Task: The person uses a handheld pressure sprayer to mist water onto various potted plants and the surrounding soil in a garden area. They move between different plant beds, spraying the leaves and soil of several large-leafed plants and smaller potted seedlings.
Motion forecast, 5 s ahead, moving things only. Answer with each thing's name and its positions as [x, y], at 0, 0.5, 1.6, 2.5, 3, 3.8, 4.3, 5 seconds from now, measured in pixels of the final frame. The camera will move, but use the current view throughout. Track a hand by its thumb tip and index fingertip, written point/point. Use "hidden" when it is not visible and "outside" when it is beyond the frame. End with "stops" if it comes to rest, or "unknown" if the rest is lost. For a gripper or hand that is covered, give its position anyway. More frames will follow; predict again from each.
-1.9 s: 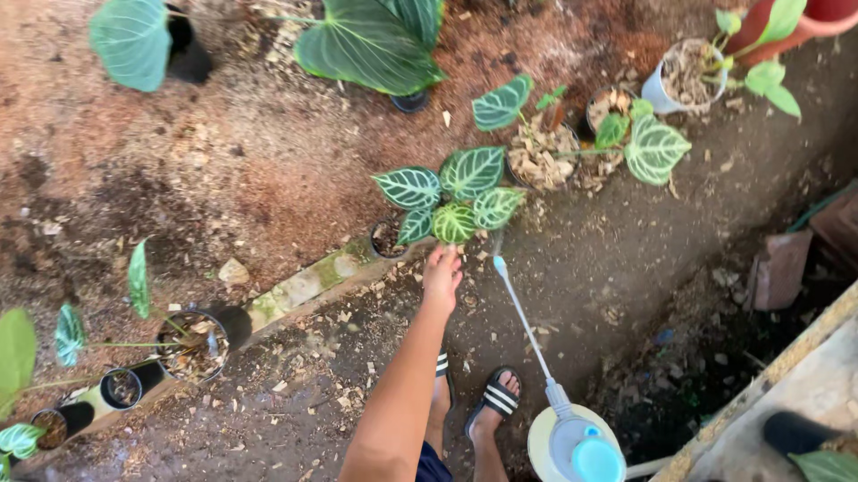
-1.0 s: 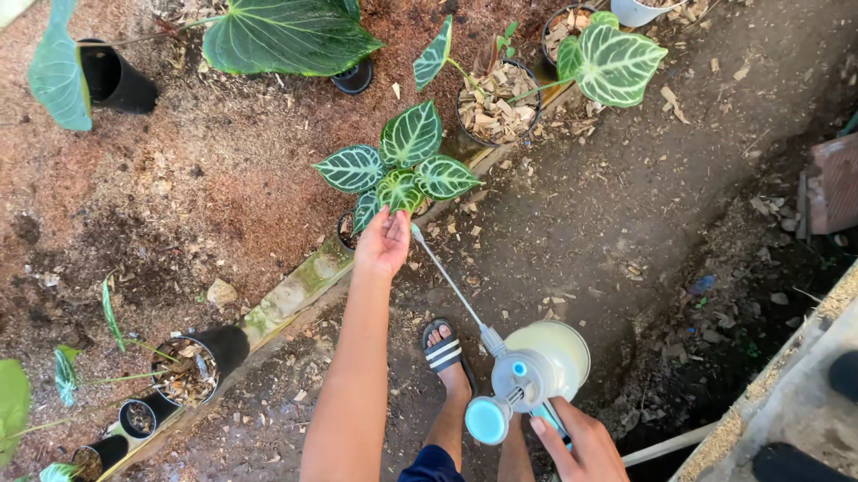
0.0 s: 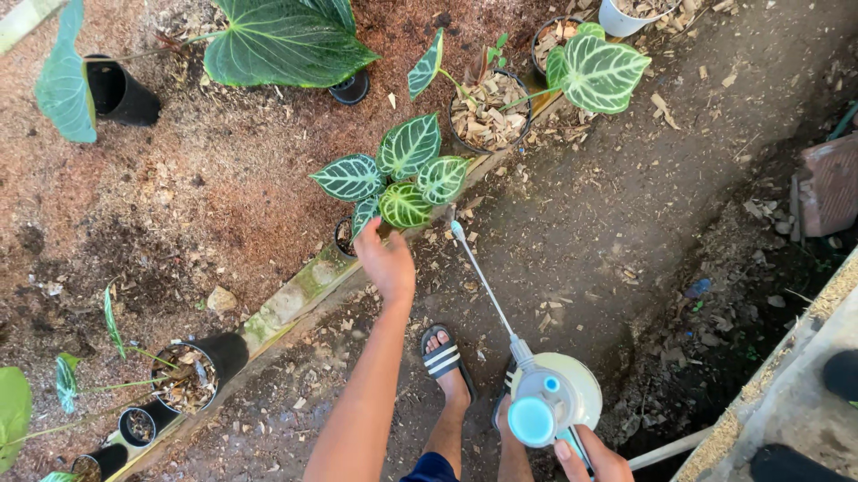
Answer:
white pressure sprayer with blue pump knob: [550, 394] [553, 377] [556, 344] [522, 342] [524, 324] [570, 362] [605, 349] [601, 370]
left hand: [395, 232]/[380, 220] [454, 143]/[412, 112] [434, 146]/[433, 127] [468, 157]/[475, 160] [465, 198]/[477, 189] [615, 295]/[629, 267] [593, 240]/[600, 221] [579, 113]/[600, 53]
right hand: [559, 437]/[561, 421] [564, 422]/[566, 409] [563, 379]/[554, 383] [540, 371]/[527, 392] [526, 361]/[520, 366] [577, 387]/[558, 390] [611, 380]/[592, 401] [599, 406]/[593, 406]

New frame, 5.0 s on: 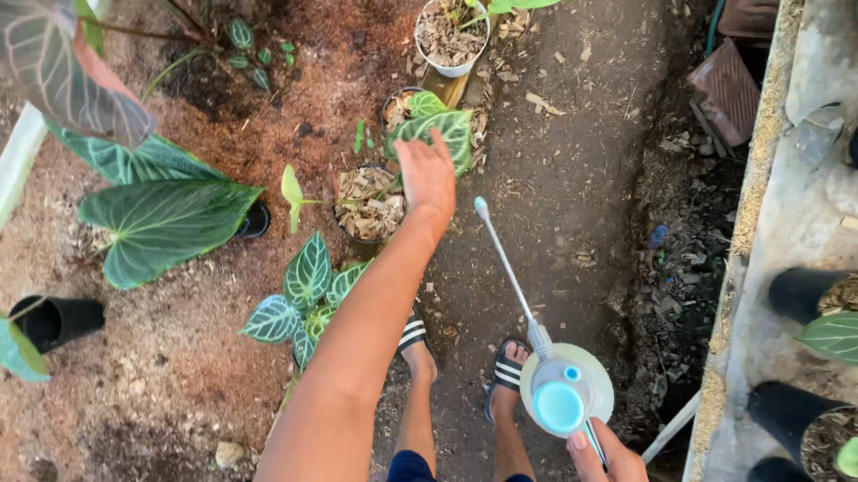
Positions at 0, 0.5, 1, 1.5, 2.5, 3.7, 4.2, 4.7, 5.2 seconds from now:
white pressure sprayer with blue pump knob: [564, 386] [529, 380] [525, 379] [540, 379] [543, 385] [515, 384] [486, 368] [493, 367] [500, 366]
left hand: [440, 181]/[430, 131] [405, 153]/[400, 161] [411, 155]/[406, 157] [404, 153]/[398, 152] [412, 178]/[415, 178] [305, 244]/[307, 240] [338, 214]/[340, 212] [351, 234]/[341, 226] [339, 236]/[329, 230]
right hand: [571, 425]/[572, 421] [538, 429]/[538, 411] [530, 423]/[529, 405] [545, 422]/[547, 418] [555, 432]/[560, 419] [518, 409]/[523, 394] [489, 394]/[499, 387] unknown

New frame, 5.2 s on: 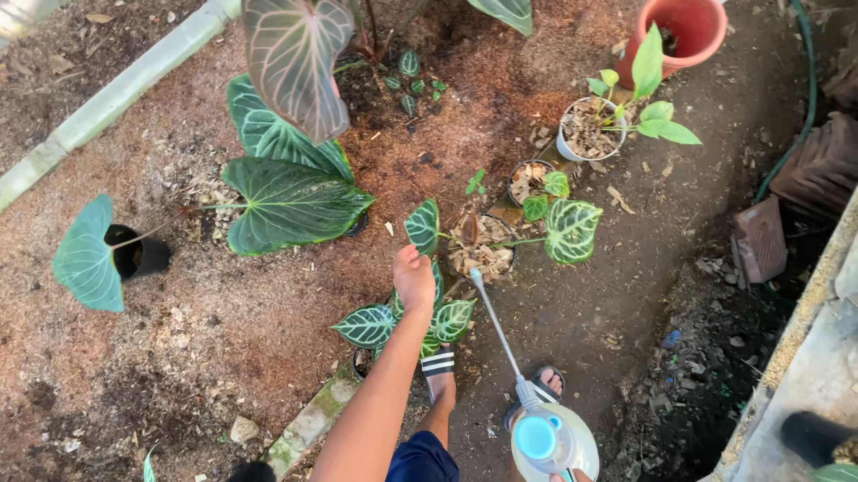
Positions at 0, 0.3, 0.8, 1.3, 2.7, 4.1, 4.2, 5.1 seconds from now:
white pressure sprayer with blue pump knob: [551, 440] [556, 439] [666, 448] [713, 386] [556, 344] [481, 307] [464, 302] [463, 318]
left hand: [424, 258]/[414, 248] [441, 277]/[438, 267] outside/[744, 433] outside [538, 254]/[532, 242] [279, 292]/[232, 223] [247, 324]/[209, 267] [254, 317]/[229, 263]
right hand: [542, 460]/[547, 457] [552, 458]/[556, 455] [604, 449]/[604, 443] [690, 407]/[675, 424] [565, 334]/[557, 365] [506, 302]/[503, 334] [493, 291]/[489, 324] [474, 320]/[486, 350]

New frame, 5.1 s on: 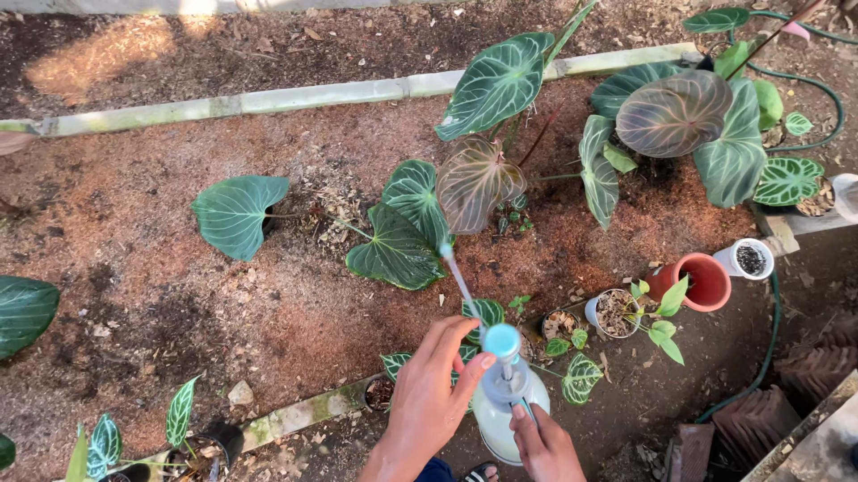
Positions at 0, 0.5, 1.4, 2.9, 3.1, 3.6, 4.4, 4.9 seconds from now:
white pressure sprayer with blue pump knob: [509, 402] [529, 412] [643, 391] [673, 354] [679, 360] [697, 370] [743, 297] [723, 323]
left hand: [490, 360]/[472, 323] [500, 359]/[486, 326] [615, 366]/[591, 327] [720, 331]/[689, 305] [720, 334]/[688, 307] [735, 336]/[706, 313] [803, 312]/[767, 281] [804, 289]/[763, 256]
right hand: [519, 407]/[514, 431] [548, 424]/[536, 445] [674, 385]/[657, 409] [677, 354]/[668, 377] [685, 364]/[679, 389] [709, 376]/[702, 401] [762, 300]/[742, 324] [734, 338]/[722, 361]

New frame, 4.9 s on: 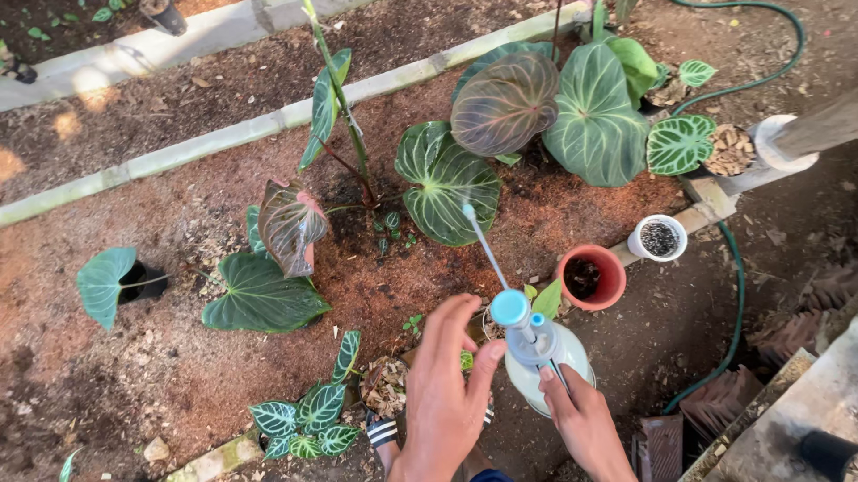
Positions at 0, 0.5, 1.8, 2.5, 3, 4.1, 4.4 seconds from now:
white pressure sprayer with blue pump knob: [543, 352] [462, 351] [484, 313] [504, 300] [504, 295] [519, 325] [518, 324]
left hand: [498, 344]/[471, 302] [433, 347]/[417, 312] [412, 295]/[408, 283] [449, 290]/[417, 283] [458, 288]/[423, 277] [473, 304]/[431, 289] [475, 302]/[436, 285]
right hand: [548, 371]/[545, 396] [461, 381]/[472, 384] [483, 319]/[497, 331] [501, 314]/[517, 326] [501, 320]/[516, 332] [517, 334]/[533, 348] [525, 345]/[537, 354]

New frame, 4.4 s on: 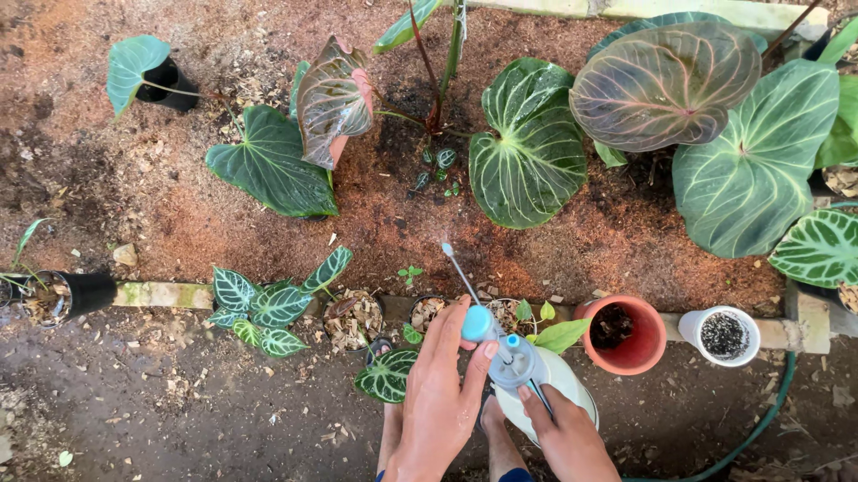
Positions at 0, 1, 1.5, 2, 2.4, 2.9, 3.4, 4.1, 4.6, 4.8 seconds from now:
white pressure sprayer with blue pump knob: [531, 378] [503, 319] [519, 286] [505, 306] [486, 312] [473, 322] [475, 315] [457, 303] [456, 312] [460, 333]
left hand: [495, 344]/[462, 293] [470, 309]/[454, 313] [482, 314]/[438, 253] [466, 310]/[428, 248] [433, 316]/[409, 255] [393, 303]/[384, 252] [377, 292]/[374, 247] [368, 279]/[362, 236] [364, 279]/[356, 226] [319, 265]/[321, 227]
right hand: [525, 391]/[532, 402] [492, 348]/[501, 342] [519, 320]/[525, 329] [508, 334]/[509, 348] [491, 330]/[496, 351] [480, 331]/[479, 358] [477, 308]/[480, 341] [457, 293]/[462, 324] [466, 312]/[465, 345] [466, 352]/[468, 381]

